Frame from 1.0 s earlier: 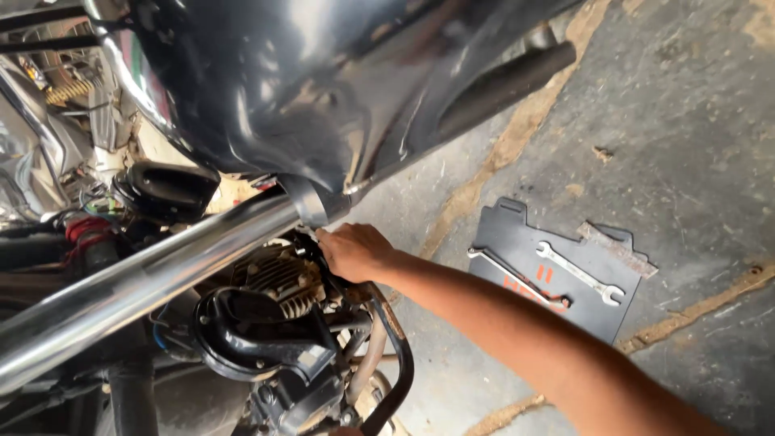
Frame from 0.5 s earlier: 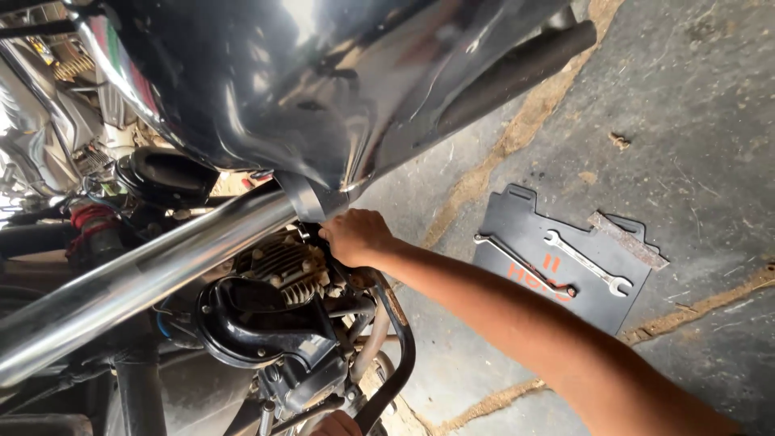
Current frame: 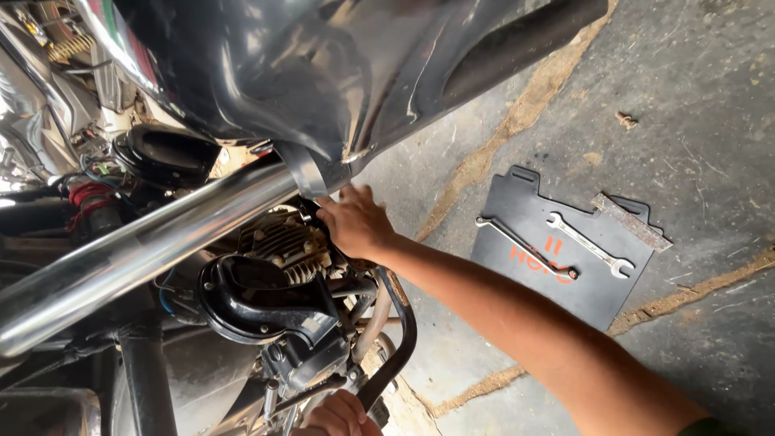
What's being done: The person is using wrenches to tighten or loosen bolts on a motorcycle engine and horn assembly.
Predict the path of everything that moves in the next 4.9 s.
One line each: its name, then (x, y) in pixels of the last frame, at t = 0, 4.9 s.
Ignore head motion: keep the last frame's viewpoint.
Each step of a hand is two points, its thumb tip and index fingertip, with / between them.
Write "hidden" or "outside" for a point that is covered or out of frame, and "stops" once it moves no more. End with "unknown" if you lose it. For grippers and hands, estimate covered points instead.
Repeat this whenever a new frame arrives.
left hand: (346, 418)/(342, 432) (363, 433)/outside
right hand: (319, 212)/(319, 195) (396, 245)/(366, 210)

